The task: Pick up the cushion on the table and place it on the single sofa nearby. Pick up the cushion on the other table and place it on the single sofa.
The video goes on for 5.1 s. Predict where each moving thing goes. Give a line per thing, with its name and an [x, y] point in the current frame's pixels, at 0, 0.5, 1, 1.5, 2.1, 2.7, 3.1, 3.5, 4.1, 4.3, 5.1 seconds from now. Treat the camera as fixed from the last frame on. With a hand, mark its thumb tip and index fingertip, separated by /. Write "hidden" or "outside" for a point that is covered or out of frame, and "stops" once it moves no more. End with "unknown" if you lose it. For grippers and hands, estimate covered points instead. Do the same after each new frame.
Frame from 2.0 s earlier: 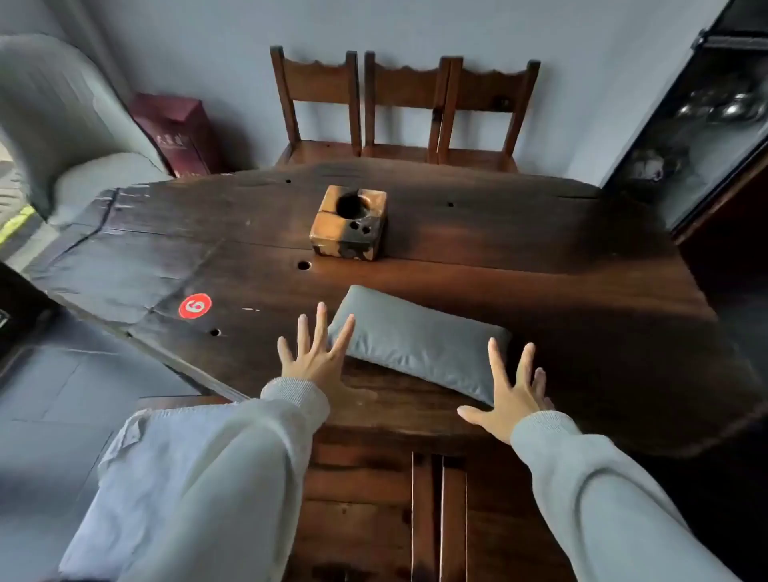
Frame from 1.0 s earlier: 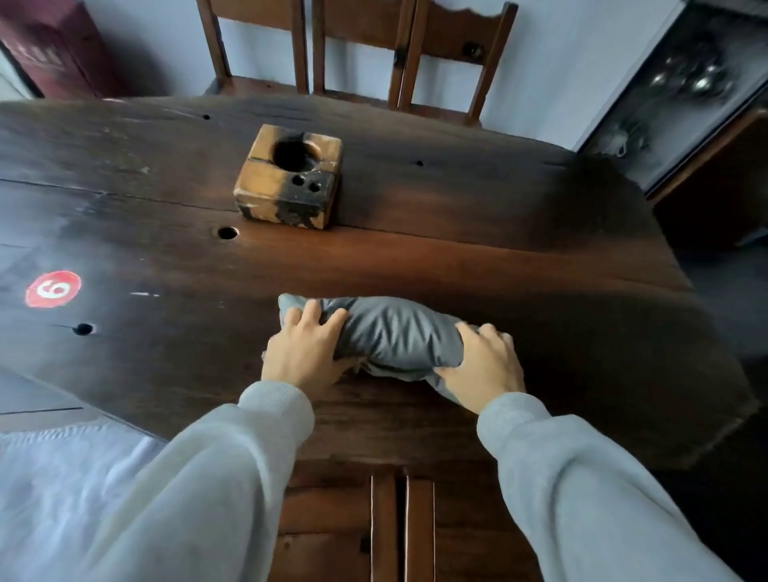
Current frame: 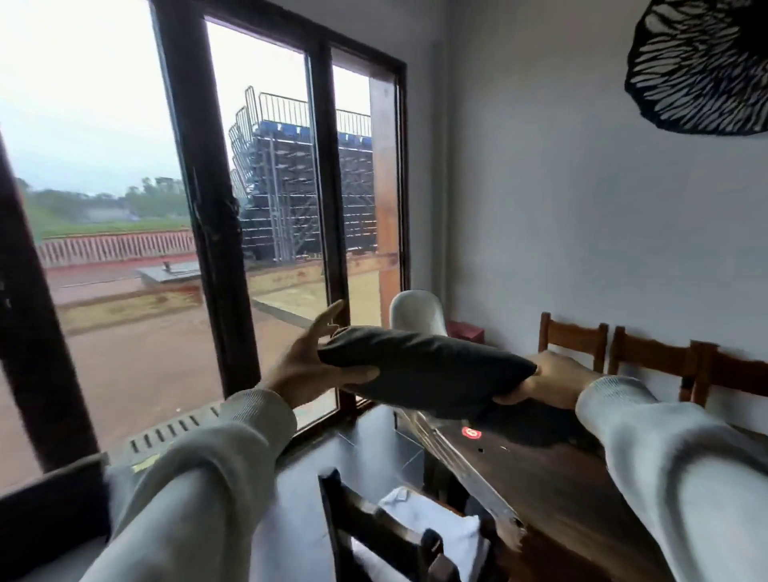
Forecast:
small narrow gray cushion: [438, 376] outside outside outside [27, 456] [91, 547] [98, 564] [103, 572] outside outside hidden
left hand: [376, 384]/[348, 305] outside outside outside outside [63, 503]/[70, 499] [80, 513]/[88, 499] [76, 524]/[88, 507] [69, 537]/[89, 506] [49, 519]/[81, 486] outside
right hand: [497, 403]/[503, 389] [12, 389]/[65, 382] outside outside/[30, 358] [47, 444]/[69, 439] [81, 552]/[82, 561] [89, 568]/outside [98, 571]/outside [80, 569]/[121, 563] [67, 535]/[115, 519] unknown

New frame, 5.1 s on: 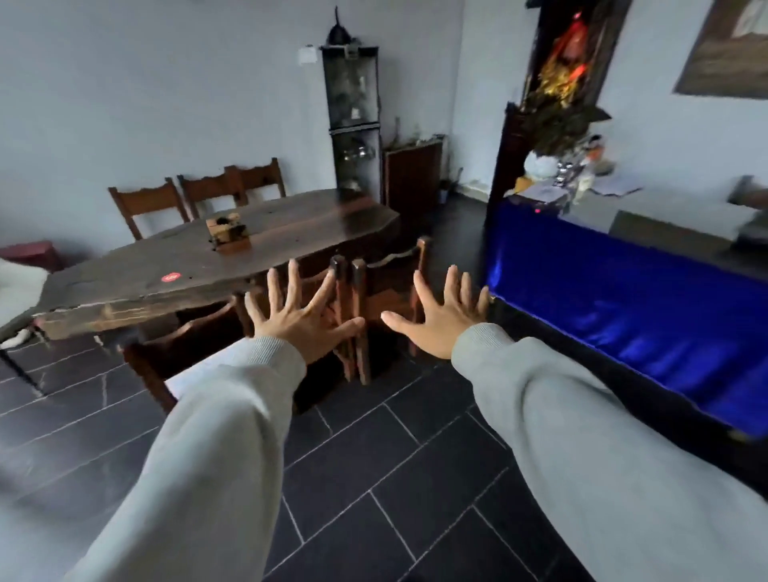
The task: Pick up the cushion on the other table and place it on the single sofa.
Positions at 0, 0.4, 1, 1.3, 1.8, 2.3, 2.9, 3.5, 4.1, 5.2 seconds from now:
large gray cushion: hidden outside outside outside outside outside outside outside [644, 195] [520, 262]
left hand: [364, 317]/[332, 269] [601, 248]/[577, 207] [747, 239]/[739, 201] outside outside outside outside outside [631, 193]/[609, 178] [646, 301]/[606, 374]
right hand: [385, 311]/[418, 269] [616, 238]/[668, 214] outside outside outside outside outside outside [670, 187]/[669, 185] [379, 198]/[382, 211]

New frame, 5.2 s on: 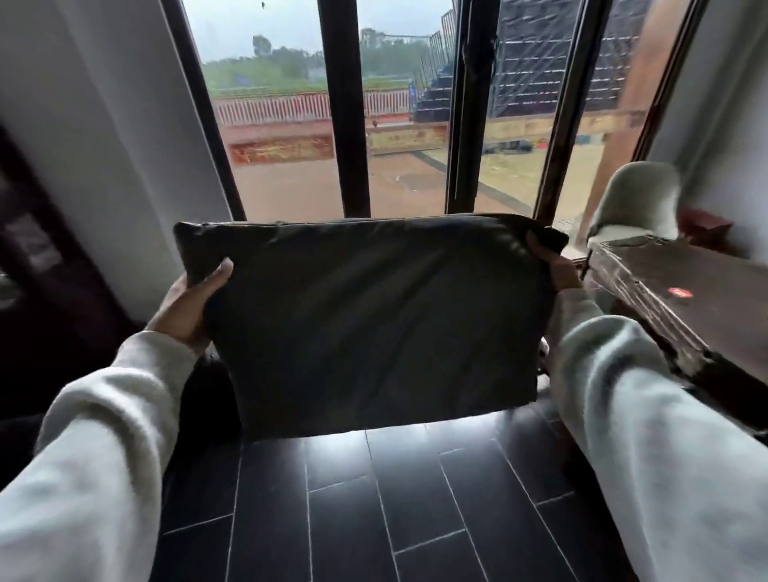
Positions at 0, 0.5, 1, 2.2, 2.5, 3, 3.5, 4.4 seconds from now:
large gray cushion: [378, 324] [282, 216] [301, 176] [332, 220] [333, 230] [337, 247] [334, 235] [293, 187]
left hand: [232, 258]/[238, 260] [213, 196]/[207, 203] [251, 173]/[244, 175] [307, 227]/[299, 228] [307, 237]/[299, 239] [313, 250]/[307, 247] [311, 243]/[293, 243] [192, 210]/[154, 204]
right hand: [519, 237]/[513, 251] [347, 179]/[363, 181] [345, 151]/[354, 150] [356, 215]/[366, 220] [355, 223]/[365, 229] [363, 245]/[373, 250] [360, 231]/[374, 221] [196, 196]/[190, 189]

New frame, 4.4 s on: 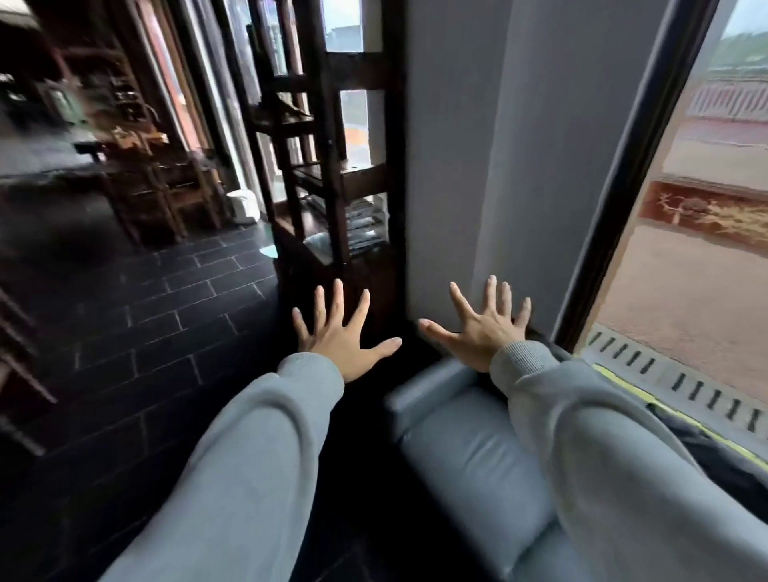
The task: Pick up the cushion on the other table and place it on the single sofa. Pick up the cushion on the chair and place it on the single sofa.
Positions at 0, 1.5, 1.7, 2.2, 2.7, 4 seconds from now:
left hand: [399, 338]/[365, 289] outside outside outside outside outside
right hand: [419, 320]/[450, 282] outside outside outside outside outside

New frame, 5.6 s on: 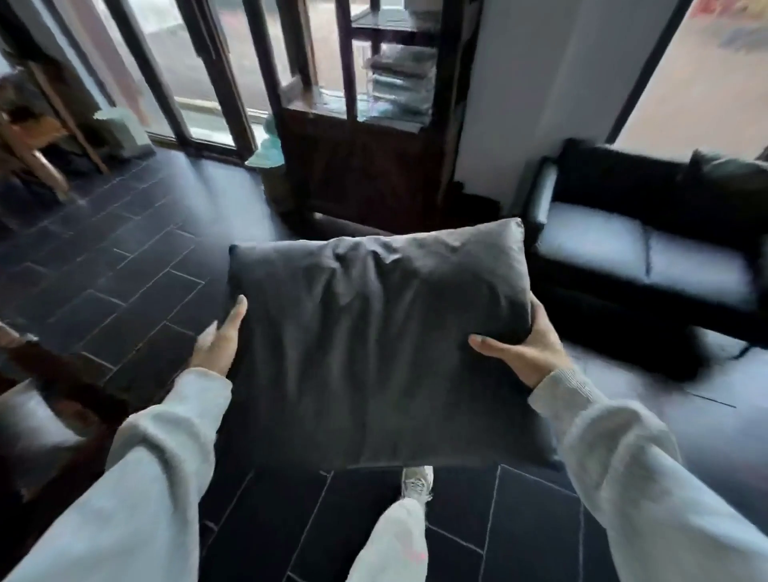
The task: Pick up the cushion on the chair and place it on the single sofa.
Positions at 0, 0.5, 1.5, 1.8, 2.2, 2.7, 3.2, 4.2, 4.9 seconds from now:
large gray cushion: [382, 354] [569, 236] [686, 140] [660, 151] [637, 168] [612, 185] stops
left hand: [246, 296]/[248, 329] [507, 201]/[487, 185] [655, 112]/[637, 102] [632, 118]/[618, 108] [610, 143]/[597, 134] [589, 166]/[578, 160] [590, 167]/[573, 154] [641, 133]/[633, 117] outside
right hand: [467, 347]/[505, 292] [666, 242]/[707, 227] outside [735, 139]/[754, 144] [700, 156]/[712, 156] [662, 171]/[672, 175] [663, 176]/[678, 176] [679, 138]/[690, 122] outside

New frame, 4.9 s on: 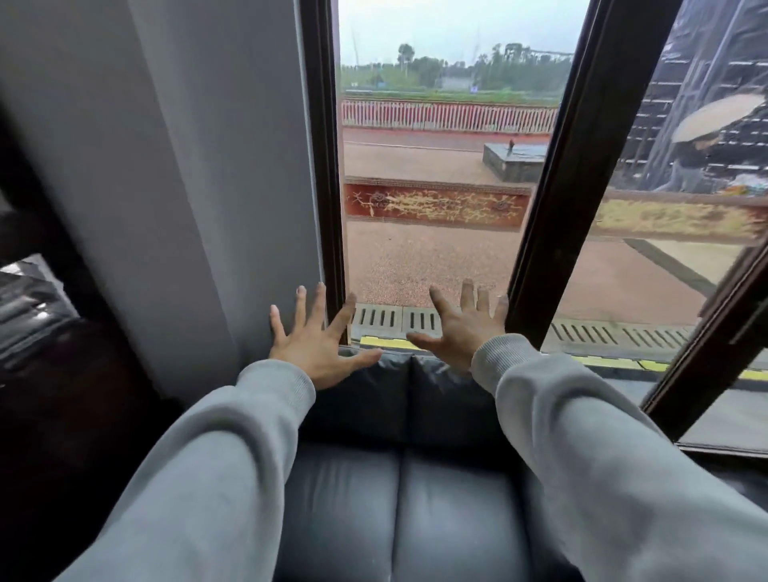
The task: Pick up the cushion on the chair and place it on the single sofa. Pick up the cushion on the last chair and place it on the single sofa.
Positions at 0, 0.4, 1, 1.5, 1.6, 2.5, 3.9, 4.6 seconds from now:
left hand: [380, 351]/[351, 291] [162, 527]/[99, 379] unknown
right hand: [406, 332]/[433, 281] [161, 433]/[225, 342] unknown

